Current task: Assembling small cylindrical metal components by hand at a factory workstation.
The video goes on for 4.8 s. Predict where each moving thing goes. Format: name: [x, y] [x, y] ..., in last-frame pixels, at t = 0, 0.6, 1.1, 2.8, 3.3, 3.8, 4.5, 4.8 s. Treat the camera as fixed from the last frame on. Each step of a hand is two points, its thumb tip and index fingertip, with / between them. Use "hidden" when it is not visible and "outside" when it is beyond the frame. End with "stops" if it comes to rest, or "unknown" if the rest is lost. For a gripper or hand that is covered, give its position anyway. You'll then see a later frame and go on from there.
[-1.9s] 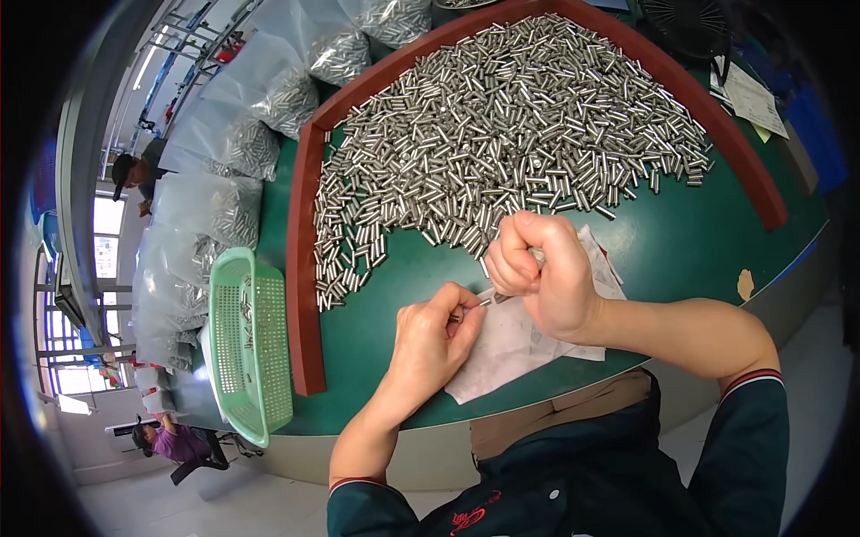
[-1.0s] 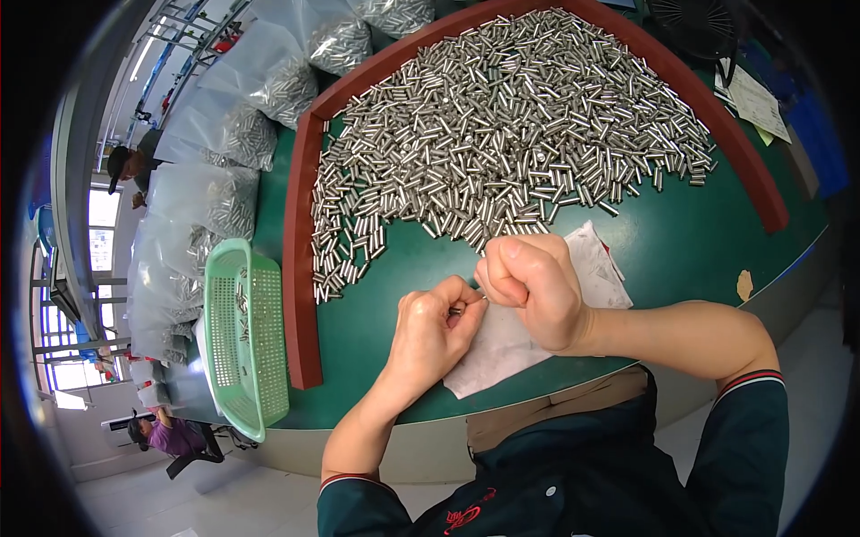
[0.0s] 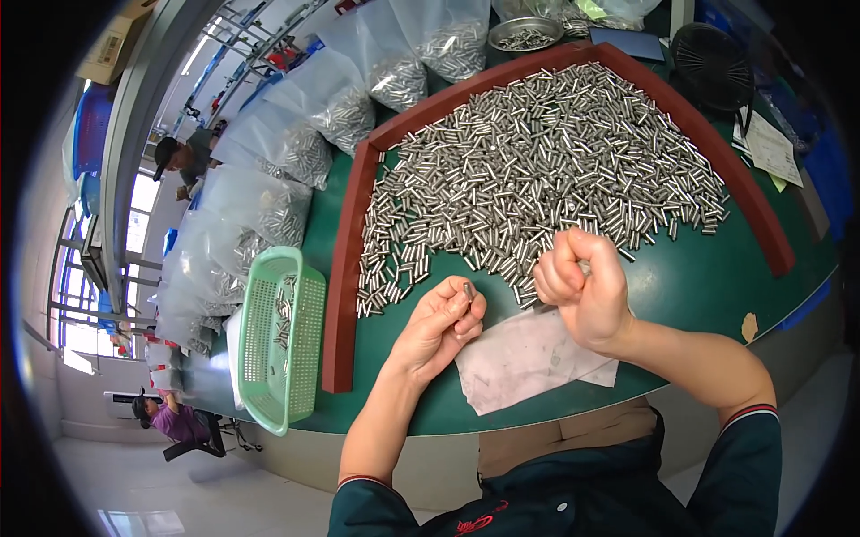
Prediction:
small metal hand tool: [543, 306] [541, 306] [549, 305] [527, 316] stops
small steel cylinder: hidden hidden [501, 300] [518, 322] [518, 322] [517, 321] [502, 313] [469, 290]
left hand: [462, 293]/[467, 296] [437, 268]/[451, 282] [491, 307]/[482, 304] [511, 330]/[502, 329] [511, 330]/[500, 330] [510, 330]/[500, 332] [494, 318]/[489, 320] [457, 288]/[467, 287]
right hand: [568, 234]/[579, 282] [562, 237]/[577, 283] [567, 236]/[579, 283] [543, 258]/[558, 301] stops

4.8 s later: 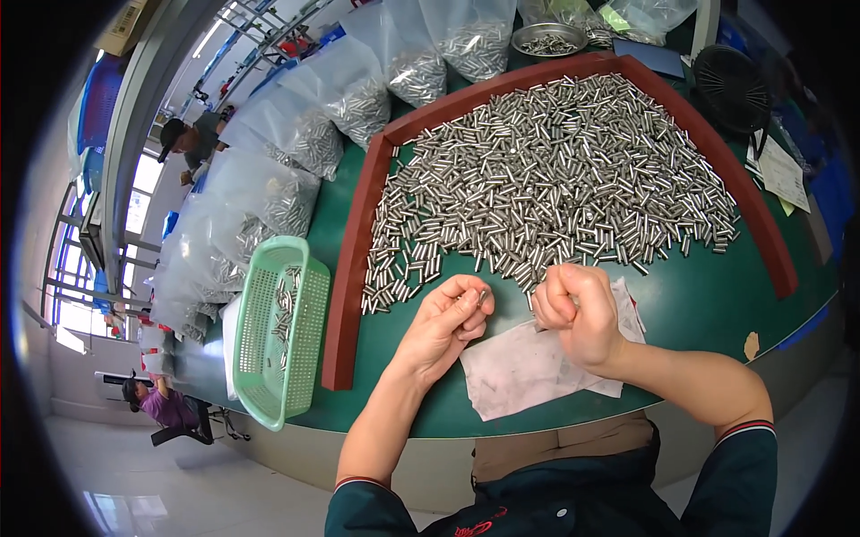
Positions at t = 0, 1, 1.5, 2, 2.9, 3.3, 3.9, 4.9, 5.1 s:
small metal hand tool: [540, 326] [539, 325] [543, 326] [542, 325] [547, 330] [545, 331] [543, 332] [550, 331] [560, 319]
small steel cylinder: hidden hidden [478, 278] [471, 280] [530, 336] [528, 337] [486, 301] hidden hidden
small steel cylinder: hidden hidden hidden hidden hidden hidden hidden [508, 295] [533, 333]
left hand: [471, 292]/[481, 292] [474, 270]/[460, 267] [469, 278]/[476, 278] [464, 274]/[479, 275] [521, 343]/[512, 342] [521, 342]/[510, 344] [477, 299]/[487, 299] [497, 303]/[492, 301] [521, 342]/[519, 337]
right hand: [558, 271]/[572, 314] [556, 269]/[571, 313] [556, 273]/[571, 313] [556, 271]/[571, 311] [568, 266]/[578, 313] [563, 275]/[576, 320] [561, 278]/[575, 321] [568, 269]/[580, 315] [581, 253]/[592, 304]

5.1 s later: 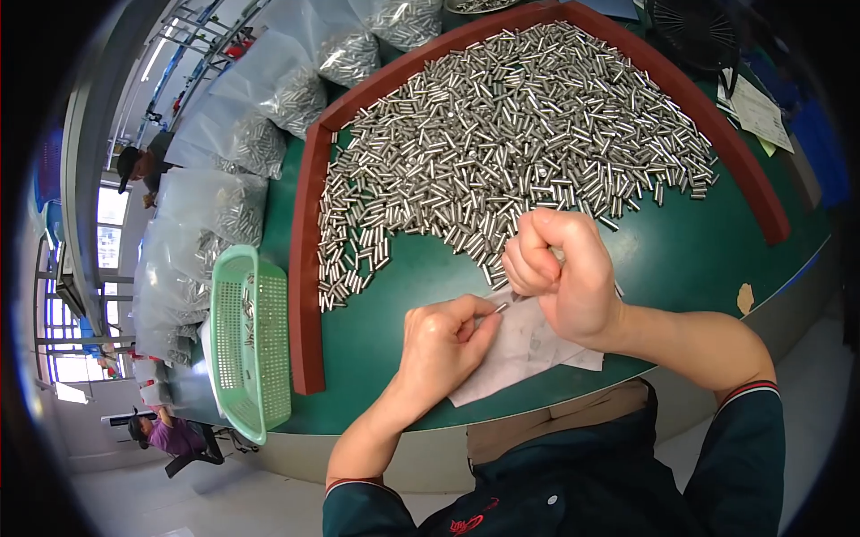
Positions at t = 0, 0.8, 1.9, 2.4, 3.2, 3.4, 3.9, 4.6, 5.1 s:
small metal hand tool: [519, 295] hidden [531, 293] [526, 294] [524, 300] [525, 297] [530, 293] [535, 290] [528, 298]
small steel cylinder: [500, 309] [503, 306] [477, 304] [441, 275] hidden hidden hidden hidden hidden
small steel cylinder: hidden hidden hidden hidden hidden hidden [391, 262] [453, 274] [489, 305]
left hand: [488, 321]/[485, 315] [492, 318]/[488, 315] [471, 312]/[471, 306] [431, 273]/[448, 268] [197, 329]/[197, 318] [234, 314]/[231, 306] [382, 270]/[374, 270] [447, 280]/[455, 269] [483, 311]/[481, 302]

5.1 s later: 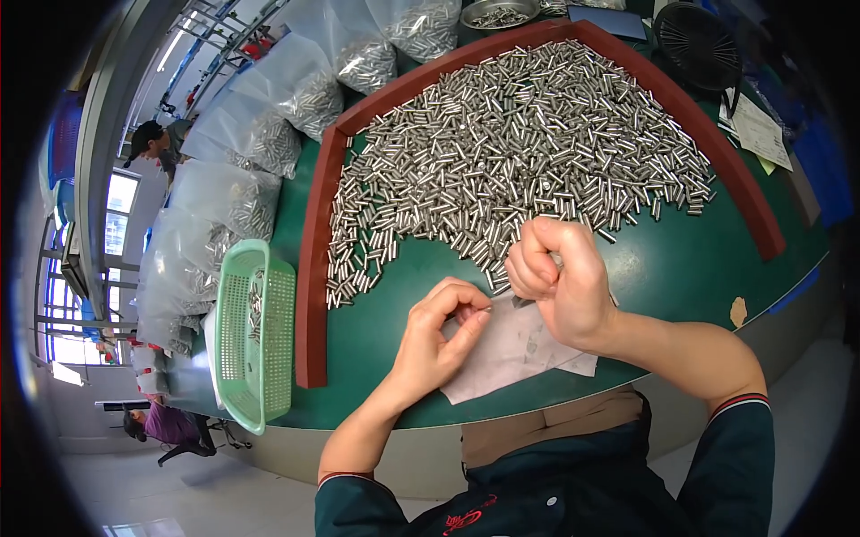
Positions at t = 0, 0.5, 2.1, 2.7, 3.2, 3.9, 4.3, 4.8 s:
small steel cylinder: hidden hidden hidden hidden hidden [456, 271] [446, 264] [434, 257]
left hand: [481, 315]/[479, 306] [418, 278]/[432, 279] [419, 257]/[438, 250] [438, 258]/[434, 257] [425, 272]/[454, 247] [445, 280]/[446, 268] [444, 269]/[441, 260] [434, 261]/[432, 253]

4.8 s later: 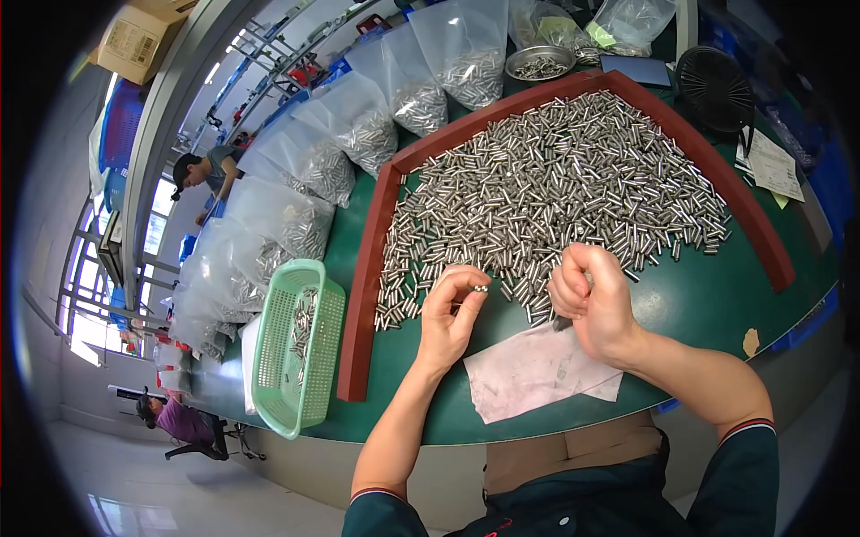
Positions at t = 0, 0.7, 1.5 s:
small steel cylinder: [480, 289] [480, 291] [532, 347]
left hand: [480, 292]/[478, 285] [478, 296]/[483, 294] [522, 355]/[529, 341]

